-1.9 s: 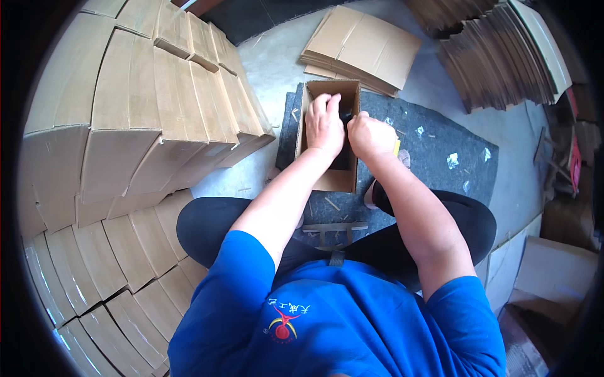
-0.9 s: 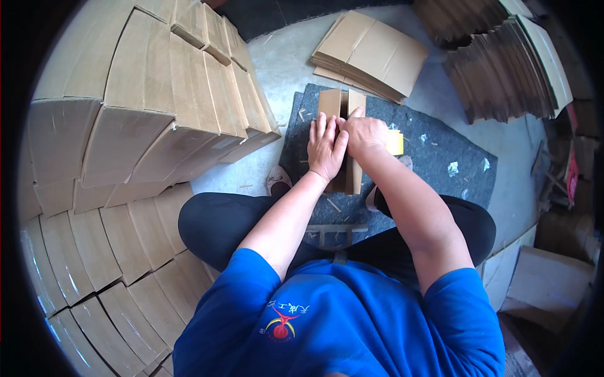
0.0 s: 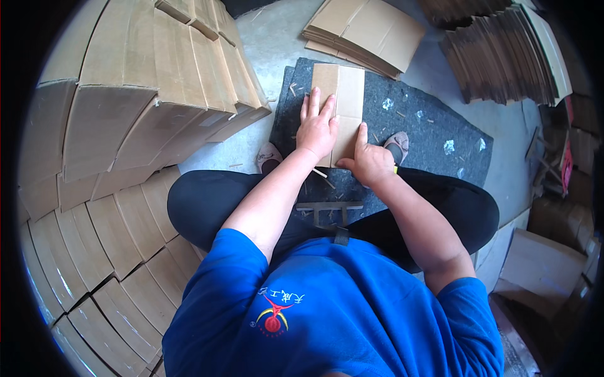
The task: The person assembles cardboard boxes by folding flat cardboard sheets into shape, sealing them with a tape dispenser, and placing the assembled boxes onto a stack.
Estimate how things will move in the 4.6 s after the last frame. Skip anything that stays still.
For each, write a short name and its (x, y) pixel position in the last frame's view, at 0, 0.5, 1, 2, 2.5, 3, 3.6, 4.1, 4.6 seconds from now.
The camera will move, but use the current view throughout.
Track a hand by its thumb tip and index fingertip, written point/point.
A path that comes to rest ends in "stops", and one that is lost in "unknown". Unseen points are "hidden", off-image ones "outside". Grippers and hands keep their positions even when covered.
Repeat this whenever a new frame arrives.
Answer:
small brown cardboard box: (337, 116) (335, 116) (334, 116) (339, 111) (341, 98) (339, 111) (339, 111) (339, 111) (338, 104)
blue and orange tape dispenser: (394, 170) (395, 170) (390, 173) (517, 127) (415, 83) (394, 85) (375, 81) (384, 87) (385, 89)
left hand: (336, 120)/(334, 97) (333, 119)/(329, 97) (334, 122)/(329, 100) (339, 116)/(339, 110) (326, 125)/(333, 115) (334, 37)/(365, 61) (317, 69)/(319, 66) (307, 77)/(305, 78) (322, 63)/(323, 57)
right hand: (340, 163)/(368, 124) (339, 165)/(369, 125) (337, 171)/(362, 130) (534, 142)/(560, 115) (428, 87)/(440, 76) (409, 89)/(416, 77) (388, 76)/(392, 72) (394, 82)/(397, 79) (398, 85)/(401, 83)

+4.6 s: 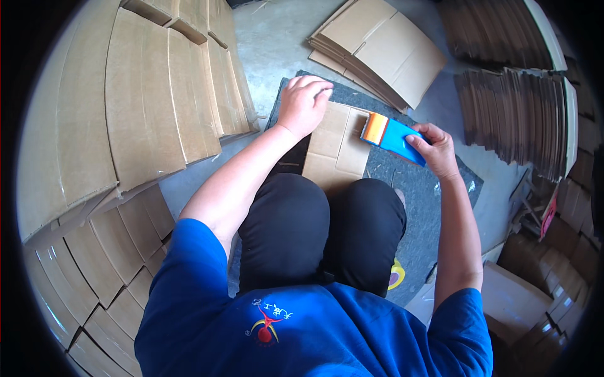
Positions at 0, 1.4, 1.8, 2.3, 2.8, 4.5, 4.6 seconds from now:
small brown cardboard box: (337, 148) (334, 153) (334, 153) (334, 153) (334, 153) (328, 157) (330, 157)
blue and orange tape dispenser: (393, 138) (393, 148) (460, 192) (396, 269) (378, 214) (399, 222) (397, 219)
left hand: (326, 93)/(328, 84) (298, 115)/(293, 110) (418, 119)/(431, 146) (341, 200)/(363, 189) (283, 165)/(283, 170) (342, 212)/(321, 177) (343, 212)/(323, 177)
right hand: (408, 137)/(411, 133) (401, 148)/(402, 145) (487, 207)/(489, 195) (424, 289)/(436, 262) (390, 214)/(395, 203) (406, 222)/(413, 213) (401, 219)/(410, 211)

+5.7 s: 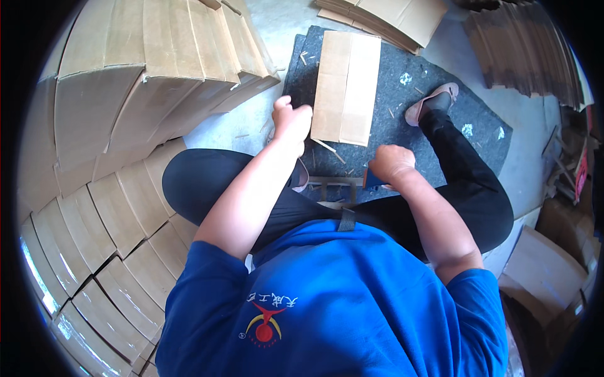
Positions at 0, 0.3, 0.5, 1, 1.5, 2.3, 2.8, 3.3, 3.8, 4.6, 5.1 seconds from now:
small brown cardboard box: (346, 89) (348, 87) (342, 88) (343, 92) (350, 93) (361, 95) (365, 94) (365, 94) (365, 94) (365, 97) (362, 101)
blue and orange tape dispenser: (374, 177) (364, 159) (365, 160) (371, 173) (370, 170) (422, 124) (390, 97) (375, 106) (372, 100) (347, 90) (351, 91)
left hand: (307, 111)/(290, 99) (322, 131)/(321, 131) (313, 143)/(311, 133) (291, 114)/(289, 110) (343, 50)/(328, 33) (312, 79)/(298, 66) (314, 63)/(345, 80) (323, 83)/(337, 87) (295, 86)/(293, 86) (313, 88)/(314, 85) (325, 72)/(309, 60)
right hand: (374, 162)/(381, 161) (358, 152)/(377, 148) (358, 151)/(374, 148) (369, 162)/(374, 160) (374, 155)/(380, 152) (425, 107)/(427, 108) (411, 100)/(414, 85) (394, 106)/(392, 93) (379, 93)/(388, 85) (352, 85)/(364, 77) (356, 83)/(367, 77)

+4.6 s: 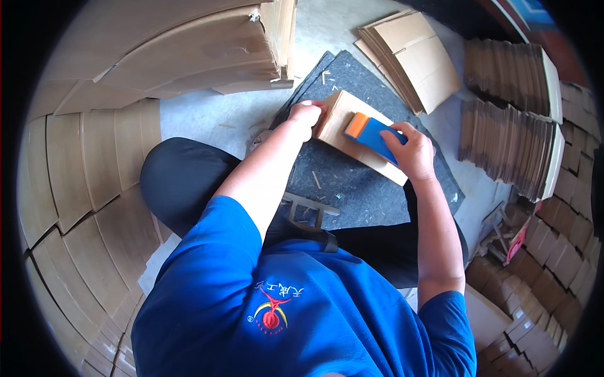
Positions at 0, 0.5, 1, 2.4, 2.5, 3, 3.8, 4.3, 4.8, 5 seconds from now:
small brown cardboard box: (363, 137) (365, 141) (365, 138) (358, 137) (361, 137) (368, 138) (368, 135) (371, 134) (513, 114) hidden
blue and orange tape dispenser: (375, 135) (377, 137) (426, 172) (443, 195) (437, 191) (395, 180) (416, 201) (369, 185) (466, 179) (554, 145)
left hand: (324, 109)/(324, 106) (350, 104)/(338, 84) (335, 98)/(335, 85) (407, 175)/(418, 148) (407, 172)/(419, 148) (399, 161)/(405, 159) (346, 133)/(335, 100) (329, 110)/(321, 108) (493, 144)/(491, 78) unknown
right hand: (383, 134)/(392, 130) (386, 133)/(393, 131) (436, 173)/(439, 165) (450, 197)/(451, 191) (443, 192)/(446, 188) (384, 175)/(386, 160) (400, 179)/(414, 155) (389, 165)/(386, 163) (507, 188)/(503, 172) (587, 173)/(585, 148)

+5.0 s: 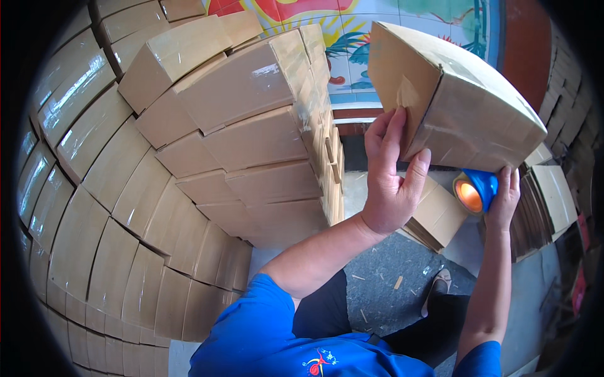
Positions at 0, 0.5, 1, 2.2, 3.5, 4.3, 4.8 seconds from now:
small brown cardboard box: (453, 102) (337, 2) (275, 16) (274, 15) (280, 16) (276, 19) hidden
blue and orange tape dispenser: (476, 189) (384, 51) (371, 34) (351, 6) hidden (350, 0) (401, 152)
left hand: (426, 158)/(403, 113) (358, 40)/(306, 12) (373, 174)/(380, 156) (336, 208)/(341, 200) (332, 228)/(334, 223) (338, 232)/(341, 229) (373, 260)/(380, 255)
right hand: (508, 170)/(502, 160) (401, 26)/(404, 25) (335, 26)/(323, 13) (321, 13)/(296, 1) (323, 21)/(302, 16) (321, 10)/(295, 5) (398, 135)/(399, 109)

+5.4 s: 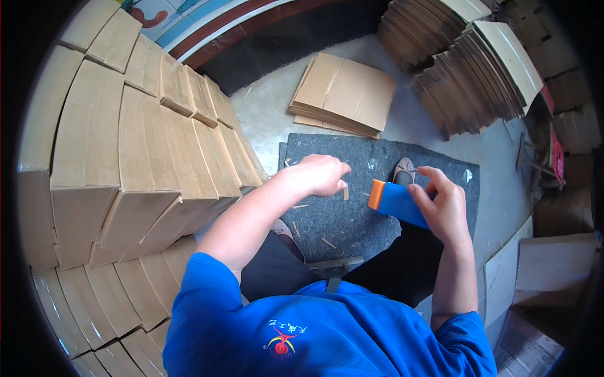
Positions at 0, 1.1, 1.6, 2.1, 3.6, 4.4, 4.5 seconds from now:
blue and orange tape dispenser: (401, 202) (437, 185) (435, 184) (437, 201) (436, 200) (388, 211) (387, 213)
flat cardboard sheet: (345, 91) (341, 89) (343, 89) (347, 96) (359, 178) (374, 183) (377, 181)
bunch of flat cardboard sheets: (341, 106) (337, 99) (340, 98) (347, 104) (354, 166) stops
left hand: (343, 187)/(345, 171) (312, 113)/(289, 109) (310, 113)/(292, 110) (327, 129)/(317, 136) (344, 196)/(335, 182) (368, 186)/(364, 180) (371, 187)/(369, 174)
right hand: (414, 187)/(423, 168) (464, 172)/(464, 166) (464, 172)/(464, 167) (484, 187)/(482, 182) (446, 194)/(449, 183) (380, 184)/(387, 184) (383, 185)/(388, 185)

